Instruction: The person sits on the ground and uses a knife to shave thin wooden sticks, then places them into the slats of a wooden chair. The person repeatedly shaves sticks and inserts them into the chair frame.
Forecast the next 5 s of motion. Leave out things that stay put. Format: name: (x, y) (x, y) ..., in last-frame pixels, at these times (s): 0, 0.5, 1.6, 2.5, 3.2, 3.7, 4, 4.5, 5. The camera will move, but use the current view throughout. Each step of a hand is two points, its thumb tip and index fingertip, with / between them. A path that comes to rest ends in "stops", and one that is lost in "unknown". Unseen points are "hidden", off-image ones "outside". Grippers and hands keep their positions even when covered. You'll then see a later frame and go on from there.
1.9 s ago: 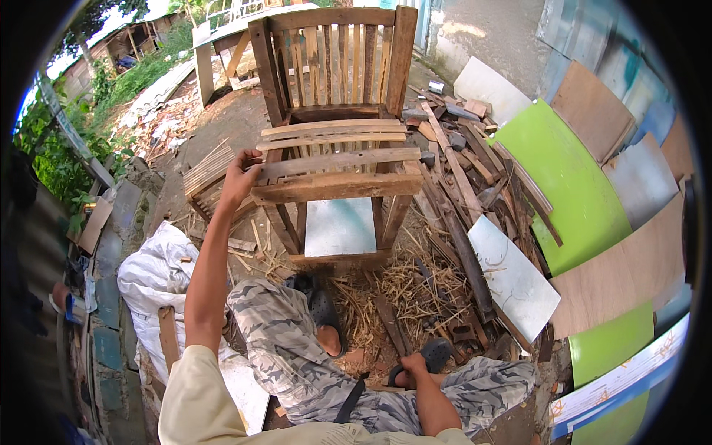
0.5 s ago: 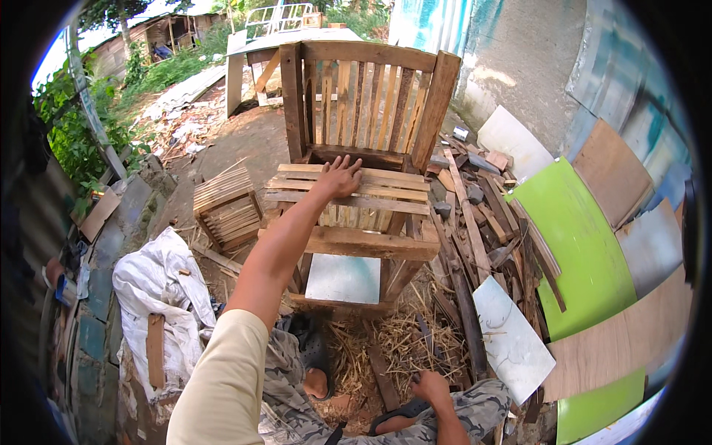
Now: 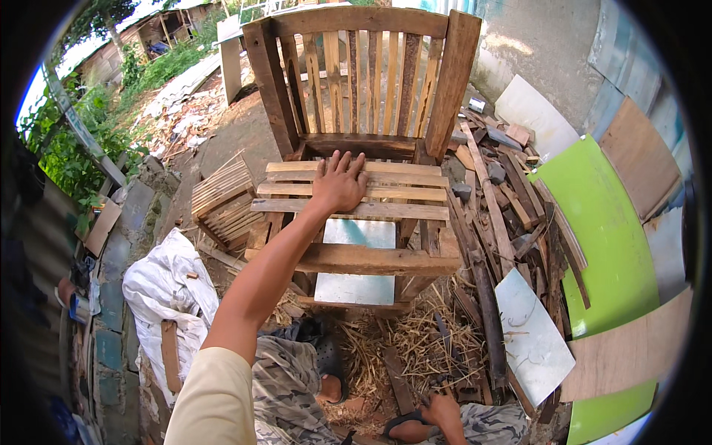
greyish bamboo slat: (350, 208) (349, 198) (351, 189) (362, 196) (361, 197) (361, 198) (361, 199) (360, 191) (358, 184)
tan bamboo slat: (352, 191) (350, 184) (351, 176) (363, 184) (363, 185) (363, 186) (362, 186) (362, 180) (364, 178)
tan bamboo slat: (356, 178) (352, 171) (351, 164) (363, 172) (363, 172) (363, 172) stops
tan bamboo slat: (355, 167) (355, 167) (355, 167) (357, 170) (361, 167) (363, 166) (364, 165) (368, 166) (375, 173)
left hand: (364, 175)/(358, 153) (344, 155)/(334, 132) (269, 163)/(277, 166) (279, 164)/(273, 171) unknown

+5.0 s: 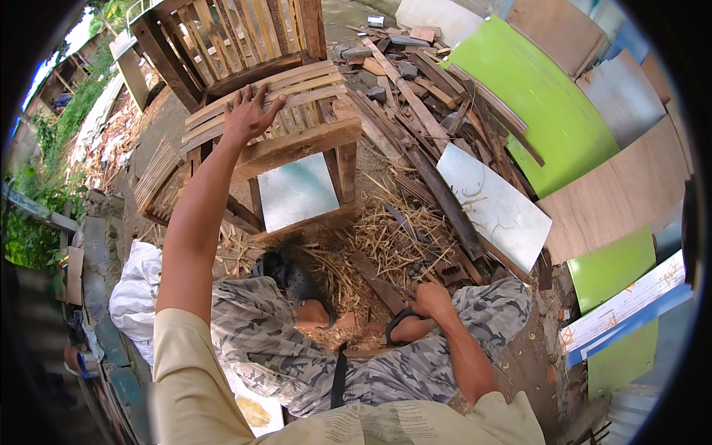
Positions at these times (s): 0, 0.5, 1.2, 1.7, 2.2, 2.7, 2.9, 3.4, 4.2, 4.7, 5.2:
curved knife with wooden handle: hidden hidden hidden hidden hidden hidden hidden hidden (420, 292) (412, 276) (406, 277)
greyish bamboo slat: (263, 111) (262, 106) (262, 99) (263, 99) (261, 99) (261, 100) (263, 102) (261, 107) (259, 96) stops
right hand: (409, 306)/(422, 301) (414, 304)/(427, 301) (413, 305)/(426, 298) (415, 303)/(428, 297) (413, 303)/(429, 297) (413, 300)/(428, 296) (412, 300)/(427, 295) (422, 310)/(436, 306) (418, 307)/(430, 305) (425, 301)/(429, 298) (426, 296)/(426, 287)

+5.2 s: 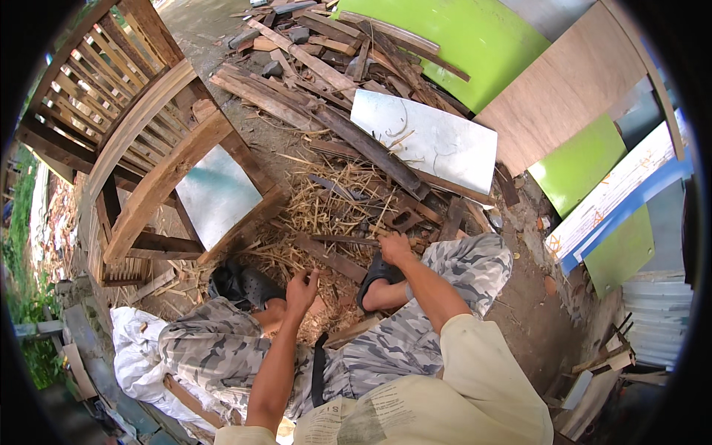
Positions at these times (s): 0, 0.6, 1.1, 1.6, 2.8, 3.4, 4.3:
split bamboo section: (373, 150) (366, 147) (377, 131) (411, 150) (183, 153) (173, 161) (171, 151)
left hand: (317, 268)/(313, 273) (318, 275)/(314, 278) (332, 246)/(332, 248) (345, 227)/(356, 233) (88, 259)/(93, 259) (95, 263)/(100, 258) (102, 253)/(110, 250)
right hand: (385, 251)/(382, 242) (408, 192)/(410, 183) (419, 147)/(416, 151) (494, 159)/(481, 162) (273, 35)/(266, 68) (284, 82)/(289, 76) (274, 56)/(281, 60)

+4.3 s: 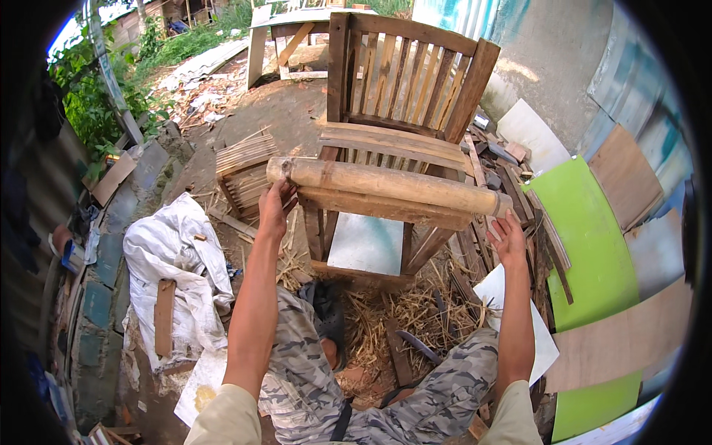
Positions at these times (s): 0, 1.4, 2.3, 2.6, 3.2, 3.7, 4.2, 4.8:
split bamboo section: (392, 185) (389, 181) (416, 187) (418, 187) (413, 186) (413, 187) (406, 178) (396, 165)
left hand: (283, 176)/(285, 181) (272, 166)/(280, 172) (300, 172)/(297, 173) (301, 173)/(297, 176) (285, 172)/(292, 192) (296, 179)/(295, 194) (290, 165)/(289, 162) (288, 156)/(291, 156)
right hand: (509, 209)/(503, 210) (504, 196)/(498, 199) (527, 207)/(516, 211) (524, 206)/(512, 212) (522, 210)/(530, 209) (521, 212)/(531, 210) (510, 201)/(516, 201) (501, 190)/(508, 190)

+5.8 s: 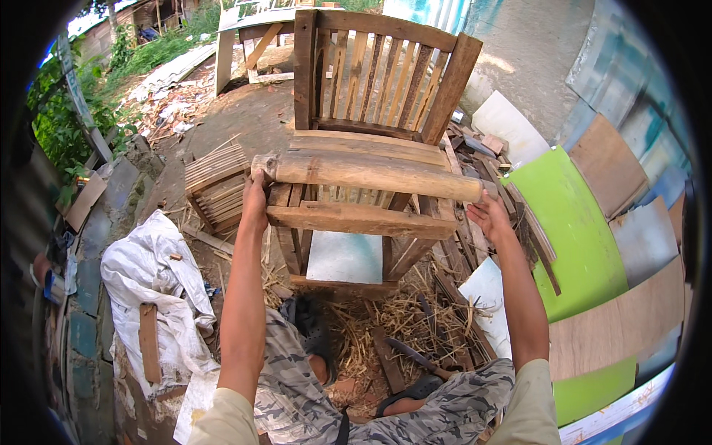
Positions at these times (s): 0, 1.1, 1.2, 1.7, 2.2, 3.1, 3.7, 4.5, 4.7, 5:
split bamboo section: (374, 172) (374, 171) (374, 171) (382, 182) (382, 197) (383, 220) (380, 204) (365, 199) stops
left hand: (258, 169)/(266, 169) (255, 168)/(256, 164) (256, 169)/(256, 163) (250, 170)/(257, 168) (237, 172)/(237, 162) (235, 178)/(231, 181) (296, 195)/(266, 175) (426, 302)/(437, 273) (380, 363)/(393, 344) (363, 376)/(371, 359)
right hand: (483, 188)/(484, 193) (482, 187)/(492, 193) (483, 188)/(490, 193) (501, 202)/(500, 206) (512, 215)/(507, 223) (495, 266)/(490, 261) (470, 215)/(466, 214) (452, 329)/(454, 331) (439, 367)/(445, 367) (437, 368)/(443, 372)

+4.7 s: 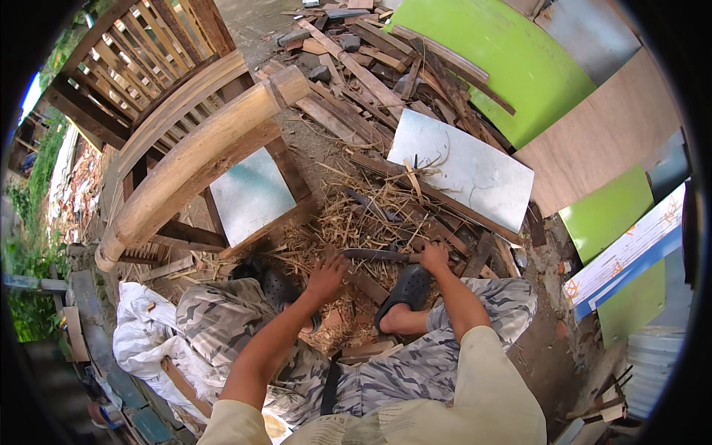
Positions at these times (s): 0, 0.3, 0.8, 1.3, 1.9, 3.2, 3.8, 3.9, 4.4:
split bamboo section: (195, 154) (195, 154) (195, 154) (186, 166) (195, 161) (193, 160) (196, 159) (197, 156) (198, 151)
hand saw: hidden hidden (419, 234) (426, 218) (428, 177) (367, 174) (331, 176) (332, 180) (324, 188)
left hand: (347, 283)/(349, 257) (342, 302)/(342, 281) (347, 261)/(348, 240) (274, 110)/(249, 80) (280, 107)/(261, 80) (270, 95)/(254, 89) (274, 88)/(257, 88) (273, 87)/(254, 92) (270, 87)/(253, 94)
right hand: (422, 251)/(429, 246) (421, 252)/(432, 251) (426, 250)/(449, 243) (454, 243)/(461, 247) (451, 251)/(440, 252) (403, 263)/(385, 250) (371, 258)/(361, 248) (365, 260)/(359, 247) (359, 267)/(362, 226)

